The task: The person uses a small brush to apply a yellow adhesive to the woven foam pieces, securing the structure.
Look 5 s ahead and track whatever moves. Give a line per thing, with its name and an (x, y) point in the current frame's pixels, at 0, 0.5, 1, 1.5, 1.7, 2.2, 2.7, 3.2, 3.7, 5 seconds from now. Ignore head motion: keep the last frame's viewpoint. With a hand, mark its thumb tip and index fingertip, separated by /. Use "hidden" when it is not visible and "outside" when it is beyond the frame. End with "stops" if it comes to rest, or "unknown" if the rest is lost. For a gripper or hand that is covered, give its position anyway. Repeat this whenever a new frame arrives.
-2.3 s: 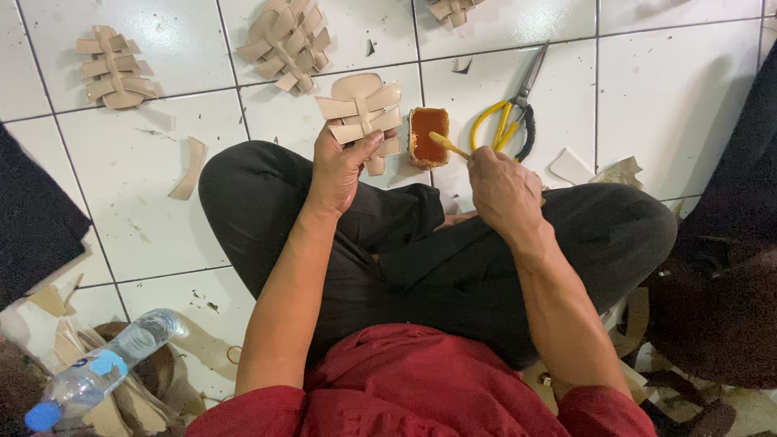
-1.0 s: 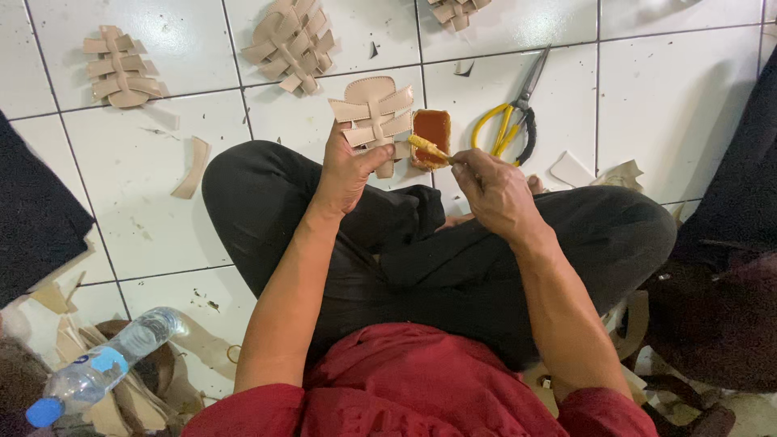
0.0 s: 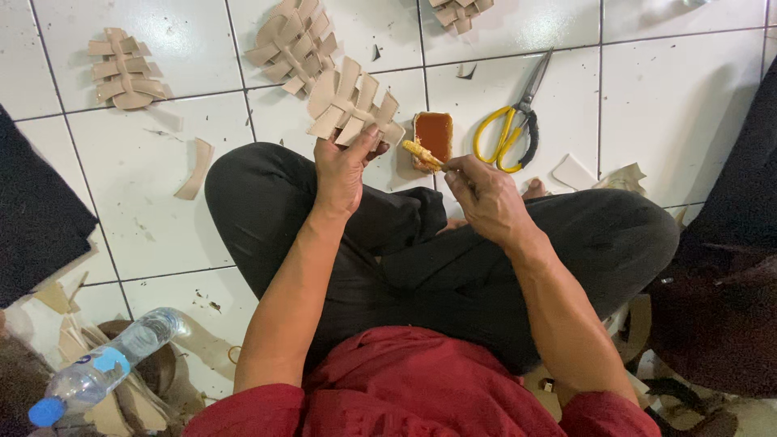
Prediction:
small yellow glue brush: (426, 155) (428, 145) (421, 153) (440, 136) (423, 153) (420, 154) (450, 148) (453, 157) (451, 153) (438, 137)
beige woven foam piece: (354, 109) (358, 116) (357, 115) (354, 116) (356, 116) (356, 115) (347, 107) (376, 120) stops
left hand: (379, 126)/(362, 108) (383, 130)/(362, 101) (383, 131)/(356, 98) (377, 129)/(352, 101) (376, 128)/(351, 98) (375, 126)/(347, 96) (329, 106)/(340, 90) (367, 133)/(345, 118) (371, 133)/(357, 110) (365, 136)/(357, 111)
right hand: (449, 175)/(445, 169) (450, 169)/(445, 163) (445, 173)/(440, 169) (460, 163)/(457, 157) (447, 173)/(443, 166) (439, 176)/(440, 168) (471, 171)/(474, 167) (472, 172)/(479, 180) (474, 174)/(478, 177) (460, 165)/(456, 158)

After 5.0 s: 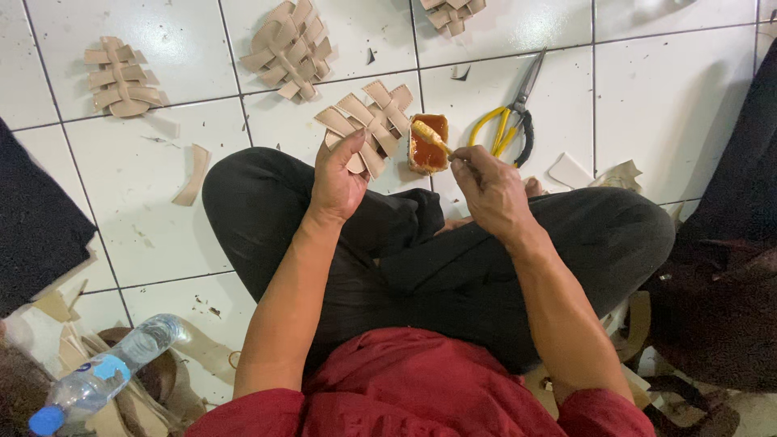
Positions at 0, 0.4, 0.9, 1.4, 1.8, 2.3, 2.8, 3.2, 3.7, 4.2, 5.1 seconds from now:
small yellow glue brush: (433, 138) (427, 148) (426, 150) (422, 150) (418, 158) (431, 145) (417, 157) (414, 162) (412, 176) (423, 150) (414, 159)
beige woven foam piece: (367, 126) (367, 127) (367, 124) (369, 121) (369, 121) (363, 109) (365, 108) (367, 110) (368, 110) (376, 114) (356, 109)
left hand: (361, 139)/(353, 114) (359, 143)/(355, 122) (361, 138)/(355, 115) (367, 131)/(355, 105) (366, 131)/(354, 106) (372, 130)/(349, 103) (377, 133)/(354, 115) (380, 136)/(355, 115) (382, 132)/(358, 112) (381, 135)/(360, 121) (369, 131)/(346, 123)
right hand: (456, 166)/(451, 158) (449, 170)/(446, 164) (450, 172)/(445, 168) (445, 172)/(441, 166) (441, 177)/(439, 172) (453, 168)/(451, 164) (440, 176)/(435, 170) (436, 180)/(434, 175) (437, 187)/(431, 183) (446, 172)/(443, 164) (436, 177)/(434, 169)

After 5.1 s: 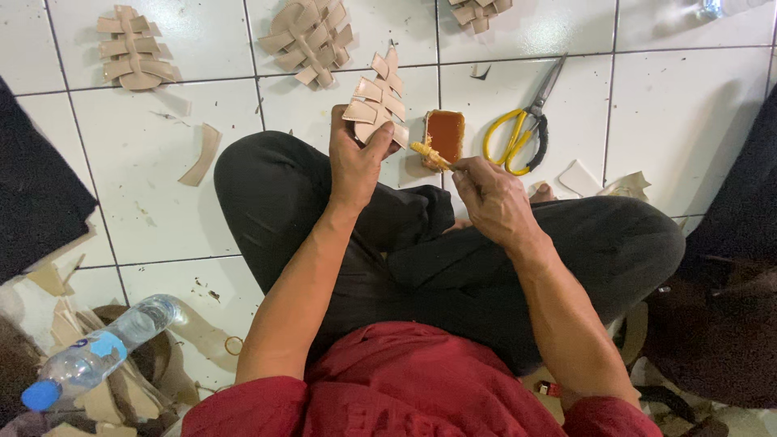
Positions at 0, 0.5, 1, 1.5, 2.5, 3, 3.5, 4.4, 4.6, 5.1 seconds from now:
small yellow glue brush: (433, 155) (439, 153) (450, 138) (463, 146) (461, 169) (464, 173) (458, 177) (463, 169) (464, 175) (450, 143)
beige woven foam piece: (379, 101) (240, 53) (149, 100) stops
beige woven foam piece: (302, 42) (302, 42) (302, 42) (313, 33) (309, 35) (336, 75) (348, 100) (368, 138) (372, 139) (381, 152)
left hand: (392, 124)/(368, 114) (243, 78)/(220, 59) (159, 130)/(139, 156) (310, 52)/(271, 16) (287, 58)/(274, 52) (302, 62)/(302, 56) (343, 106)/(330, 86) (393, 133)/(380, 104) (391, 136)/(381, 113) (400, 148)/(398, 125)
right hand: (455, 176)/(452, 167) (460, 176)/(460, 175) (469, 165)/(469, 164) (482, 166)/(484, 161) (486, 184)/(493, 190) (486, 189)/(492, 191) (484, 192)/(485, 191) (487, 188)/(487, 185) (494, 192)/(494, 190) (476, 171)/(469, 163)

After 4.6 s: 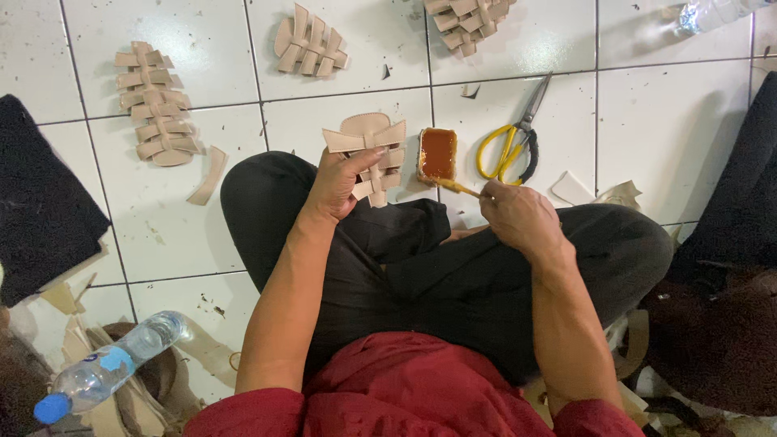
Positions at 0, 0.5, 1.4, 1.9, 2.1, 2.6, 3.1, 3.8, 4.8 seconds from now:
small yellow glue brush: (459, 187) (443, 156) (434, 162) (431, 169) (432, 169) (434, 168) (431, 168) (426, 179) (424, 163)
beige woven foam piece: (369, 154) (377, 166) (379, 170) (373, 159) (376, 160) (367, 151) (373, 143) (375, 142) (363, 128)
left hand: (386, 151)/(377, 130) (395, 162)/(393, 141) (395, 169)/(394, 140) (398, 165)/(390, 135) (404, 170)/(394, 137) (390, 157)/(382, 133) (395, 163)/(384, 135) (399, 158)/(387, 128) (380, 143)/(369, 121)
right hand: (488, 202)/(488, 200) (468, 182)/(461, 174) (460, 185)/(455, 176) (458, 189)/(452, 181) (457, 186)/(452, 179) (460, 189)/(456, 182) (454, 187)/(450, 178) (447, 195)/(446, 188) (451, 183)/(446, 176)

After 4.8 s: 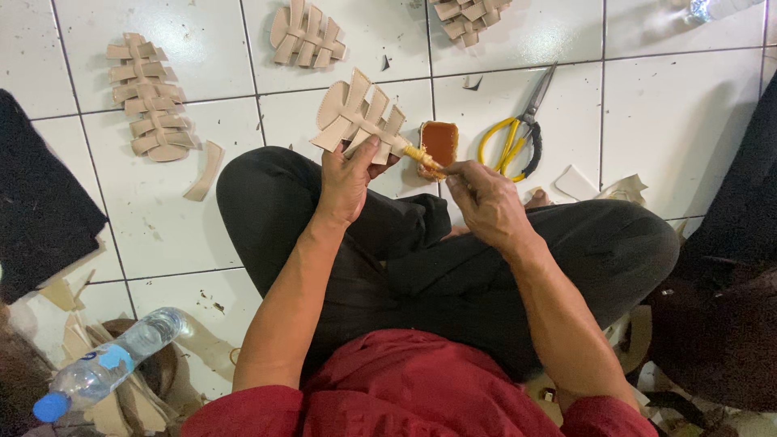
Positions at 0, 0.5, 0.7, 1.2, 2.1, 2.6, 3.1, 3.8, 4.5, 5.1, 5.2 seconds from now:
small yellow glue brush: (424, 158) (425, 158) (418, 178) (458, 161) (451, 181) (444, 145) (434, 153) (432, 155) (428, 153) (429, 156) (425, 160)
beige woven foam piece: (361, 121) (362, 122) (361, 122) (362, 116) (368, 128) (374, 131) (376, 135) (367, 123) (377, 129) (373, 111) (376, 110)
left hand: (378, 137)/(367, 115) (381, 145)/(370, 124) (377, 135)/(368, 115) (357, 119)/(352, 107) (378, 141)/(362, 108) (390, 136)/(377, 106) (382, 154)/(370, 130) (372, 145)/(360, 126) (384, 143)/(373, 123) (382, 132)/(375, 116) (387, 134)/(379, 119)
right hand: (452, 178)/(446, 171) (450, 180)/(446, 171) (443, 191)/(437, 183) (479, 180)/(482, 179) (481, 196)/(487, 194) (467, 175)/(464, 168) (457, 177)/(454, 171) (455, 180)/(451, 171) (452, 177)/(448, 169) stops

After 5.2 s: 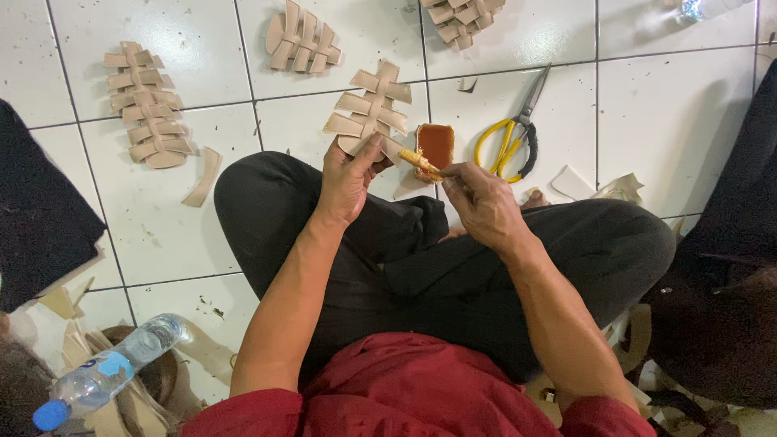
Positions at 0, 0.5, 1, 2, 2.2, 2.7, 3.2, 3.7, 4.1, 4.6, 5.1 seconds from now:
small yellow glue brush: (421, 163) (424, 163) (424, 166) (423, 164) (428, 162) (426, 157) (437, 153) (449, 157) (451, 160) (452, 174) (452, 186)
beige woven foam piece: (371, 114) (375, 117) (374, 116) (329, 102) (211, 81) (161, 163) stops
beige woven foam piece: (302, 42) (302, 42) (302, 42) (302, 42) (302, 42) (302, 42) (302, 42) (304, 45) (316, 34) (339, 141) (352, 142)
left hand: (383, 138)/(375, 123) (384, 141)/(376, 127) (382, 137)/(374, 125) (330, 117)/(329, 108) (203, 107)/(224, 114) (175, 187)/(166, 192) (231, 74)/(212, 61) (302, 53)/(256, 22) (309, 40)/(299, 32) (341, 132)/(332, 112) (363, 144)/(347, 118)
right hand: (445, 183)/(442, 174) (449, 180)/(443, 172) (450, 187)/(446, 179) (448, 189)/(445, 178) (452, 185)/(449, 177) (448, 182)/(447, 174) (458, 175)/(461, 169) (469, 172)/(476, 175) (474, 175)/(480, 180) (473, 189)/(478, 189) (482, 202)/(483, 199)

